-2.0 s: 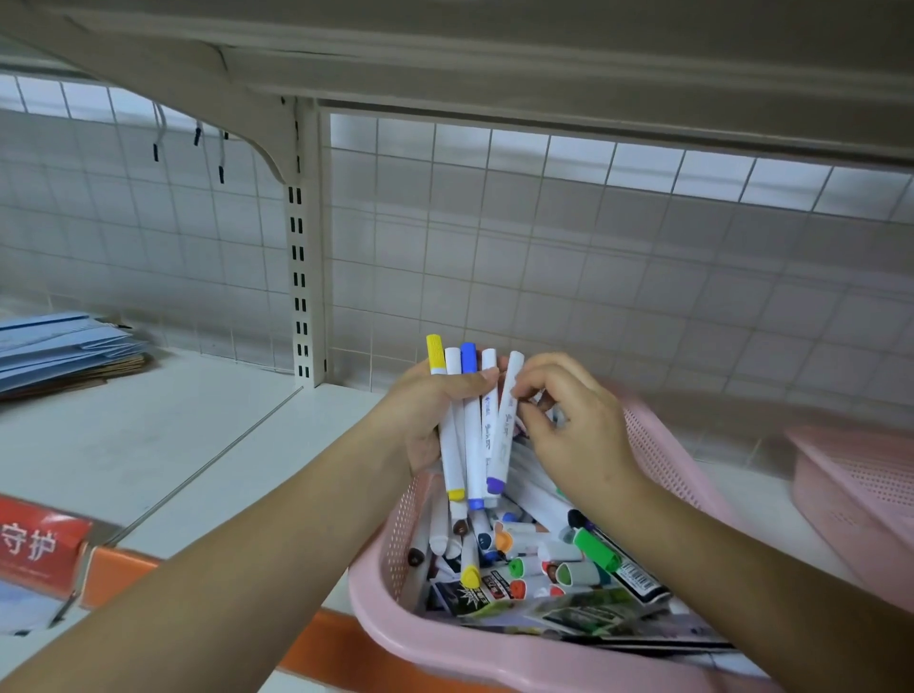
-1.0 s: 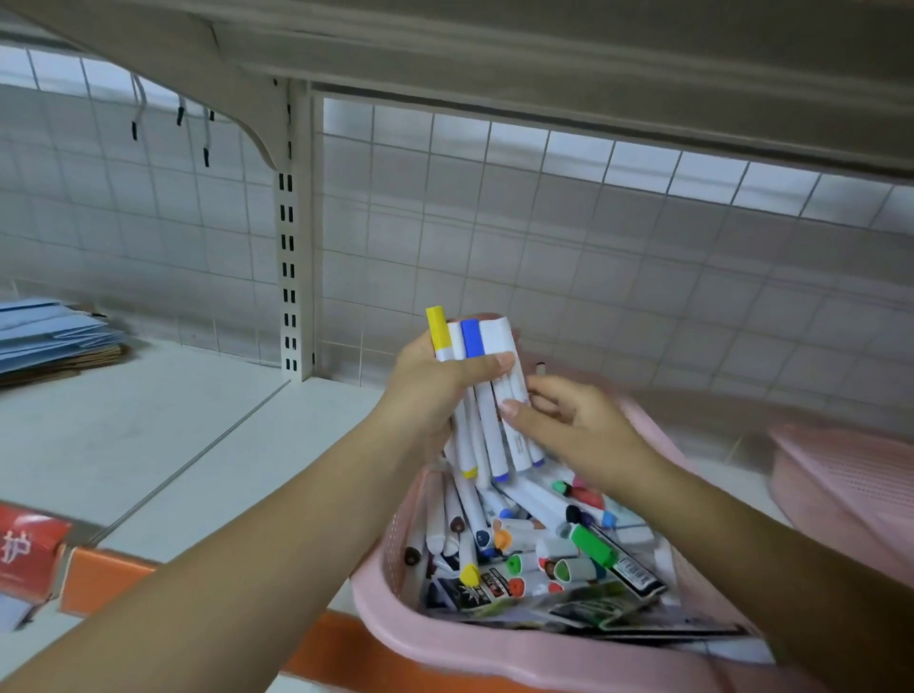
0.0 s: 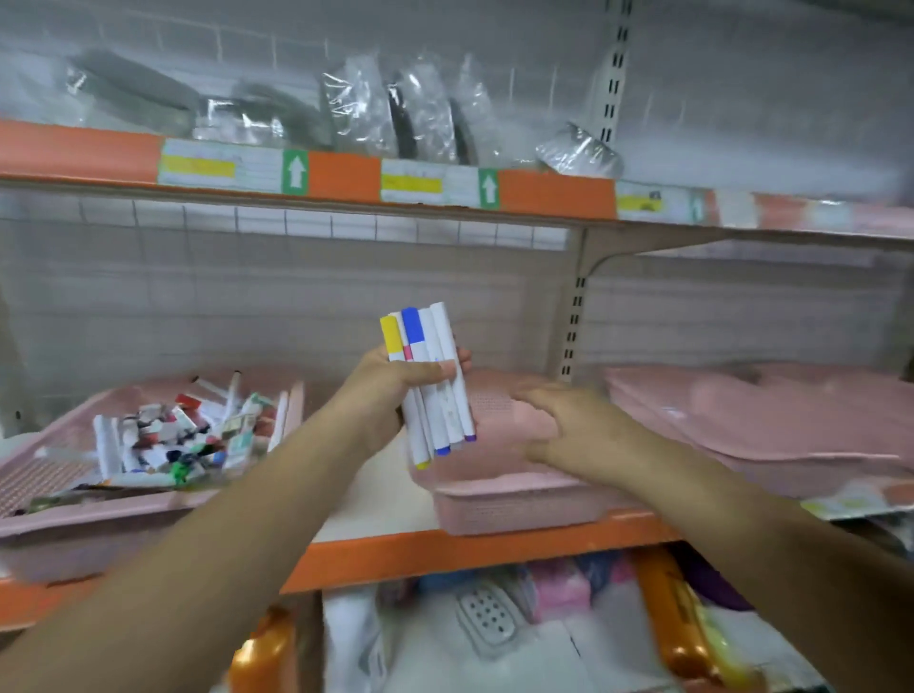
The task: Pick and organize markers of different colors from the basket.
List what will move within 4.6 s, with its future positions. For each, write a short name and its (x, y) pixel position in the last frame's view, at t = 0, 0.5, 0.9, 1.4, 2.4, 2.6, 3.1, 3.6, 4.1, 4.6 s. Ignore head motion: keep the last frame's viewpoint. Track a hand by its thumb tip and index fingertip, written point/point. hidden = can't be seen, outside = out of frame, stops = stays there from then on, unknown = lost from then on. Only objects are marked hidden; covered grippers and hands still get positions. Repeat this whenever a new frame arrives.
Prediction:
bunch of white markers with yellow, blue and purple ends: (427, 383) (675, 390) (675, 351) (654, 366) (645, 426) (648, 426) (644, 445) (654, 439) (665, 437) (649, 436)
left hand: (455, 372)/(457, 347) (723, 386)/(720, 368) (716, 349)/(721, 332) (702, 362)/(700, 349) (686, 413)/(673, 410) (684, 426)/(674, 414) (692, 425)/(683, 427) (693, 428)/(704, 423) (706, 432)/(705, 427) (677, 431)/(667, 427)
right hand: (512, 440)/(500, 377) (821, 450)/(784, 410) (792, 389)/(772, 371) (767, 389)/(751, 363) (771, 403)/(755, 395) stops

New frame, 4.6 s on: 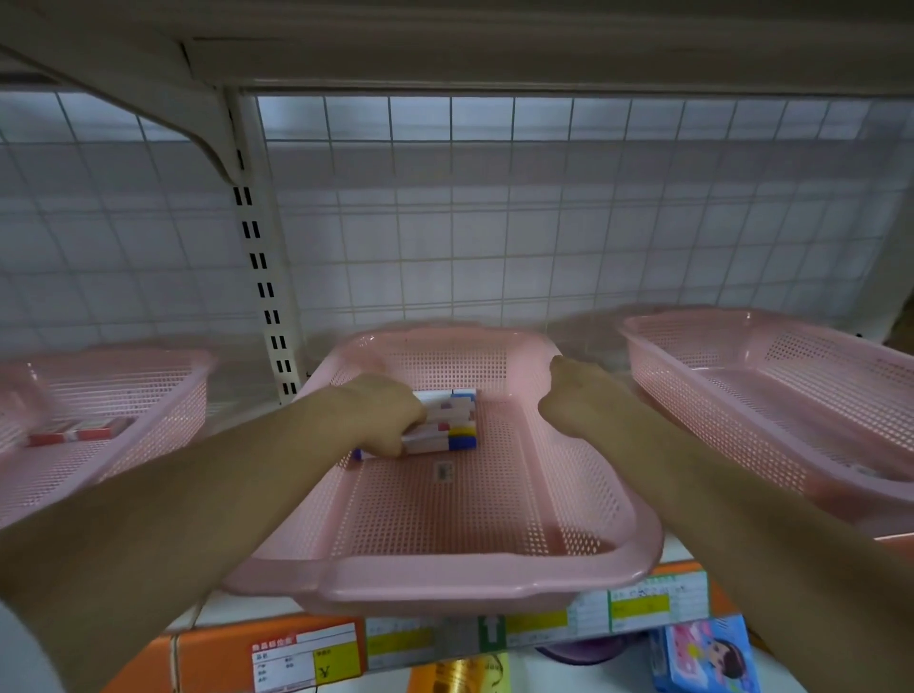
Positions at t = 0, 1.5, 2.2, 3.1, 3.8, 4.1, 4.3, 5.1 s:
left hand: (405, 441)/(404, 432) (420, 399)/(411, 411) (148, 373)/(178, 332) unknown
right hand: (564, 398)/(557, 381) (527, 380)/(513, 355) (314, 340)/(279, 287) outside outside outside outside outside

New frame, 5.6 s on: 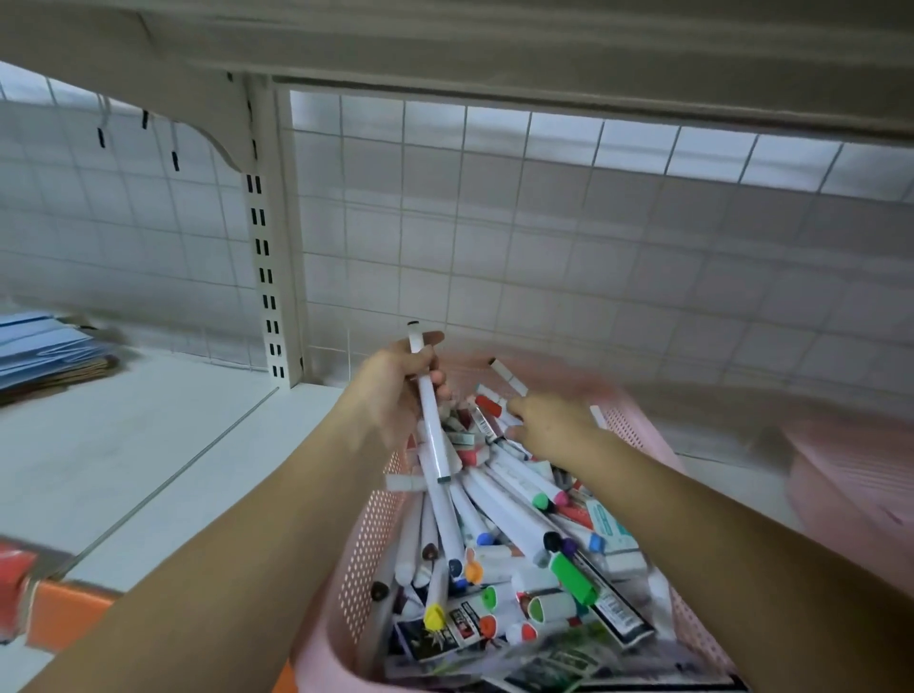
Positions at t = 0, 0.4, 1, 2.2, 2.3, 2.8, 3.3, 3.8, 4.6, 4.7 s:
bunch of white markers with red and grey caps: (431, 404) (438, 389) (424, 392) (437, 392) (433, 392) (439, 397) (435, 389) (448, 390) (554, 380) (630, 391)
left hand: (431, 355)/(448, 337) (450, 340)/(456, 348) (416, 335)/(431, 346) (439, 344)/(452, 346) (431, 340)/(436, 341) (447, 347)/(451, 345) (438, 340)/(438, 334) (451, 348)/(450, 339) (575, 334)/(575, 305) (655, 344)/(662, 315)
right hand: (505, 423)/(513, 413) (476, 368)/(466, 389) (520, 416)/(514, 397) (484, 358)/(480, 386) (522, 375)/(515, 371) (507, 412)/(507, 404) (470, 364)/(454, 353) (468, 387)/(452, 353) (604, 415)/(580, 379) (747, 438)/(718, 385)

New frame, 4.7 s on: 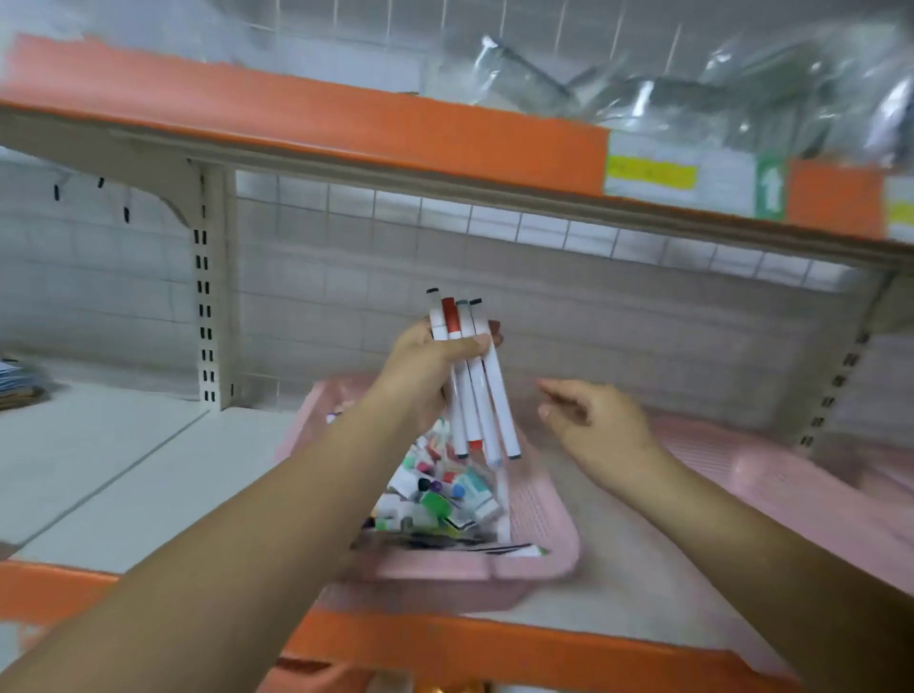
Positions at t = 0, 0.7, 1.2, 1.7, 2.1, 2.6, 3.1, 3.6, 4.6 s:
bunch of white markers with red and grey caps: (474, 379) outside outside outside outside outside outside outside outside
left hand: (487, 348)/(490, 330) outside outside outside outside outside outside outside outside
right hand: (539, 403)/(530, 375) outside outside outside outside outside outside outside outside

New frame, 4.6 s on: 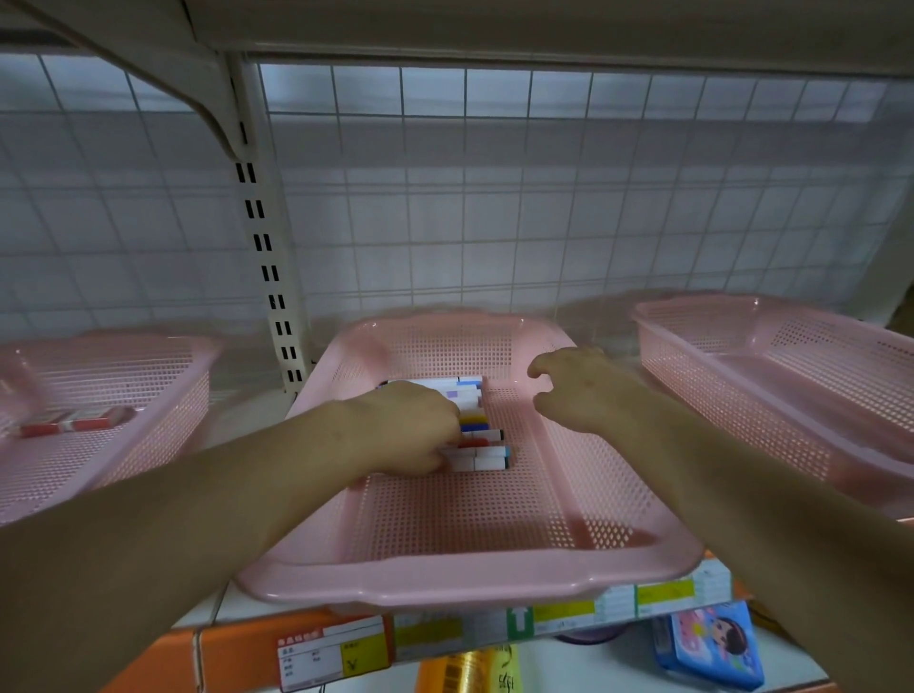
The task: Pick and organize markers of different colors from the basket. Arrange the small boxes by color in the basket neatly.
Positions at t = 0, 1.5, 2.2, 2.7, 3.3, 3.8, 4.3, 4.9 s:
bunch of white markers with red and grey caps: (454, 453) (430, 454) hidden hidden hidden hidden hidden hidden
left hand: (448, 448)/(455, 438) (442, 398)/(466, 339) outside outside outside outside outside outside
right hand: (540, 389)/(526, 362) (497, 378)/(486, 343) outside outside outside outside outside outside

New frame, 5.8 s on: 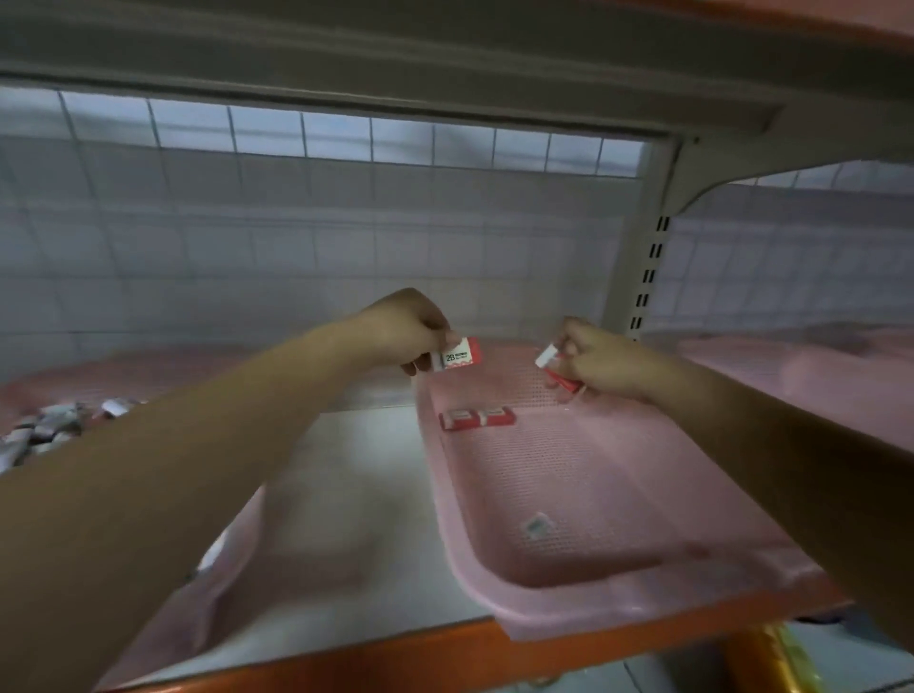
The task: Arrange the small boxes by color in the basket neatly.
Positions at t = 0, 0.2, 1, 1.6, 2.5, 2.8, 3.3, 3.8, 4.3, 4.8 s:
small red and white eraser box: (457, 354) (498, 377) (485, 429) (485, 425) (478, 421) (478, 421) (475, 430) stops
small red and white eraser box: (560, 369) (585, 395) (539, 401) (537, 412) (529, 358) (520, 358) (510, 426) (503, 425) stops
left hand: (453, 336)/(446, 351) (496, 355)/(482, 362) (474, 415)/(464, 416) (461, 415)/(460, 407) (523, 370)/(514, 364) (503, 378)/(505, 352) (474, 419)/(473, 405) (459, 413)/(457, 411) stops
right hand: (544, 360)/(546, 356) (568, 391)/(572, 387) (540, 405)/(533, 406) (539, 413)/(528, 413) (527, 376)/(526, 352) (528, 366)/(516, 340) (516, 430)/(508, 422) (507, 420)/(511, 427) (511, 418)/(515, 418) (515, 419)/(515, 409)

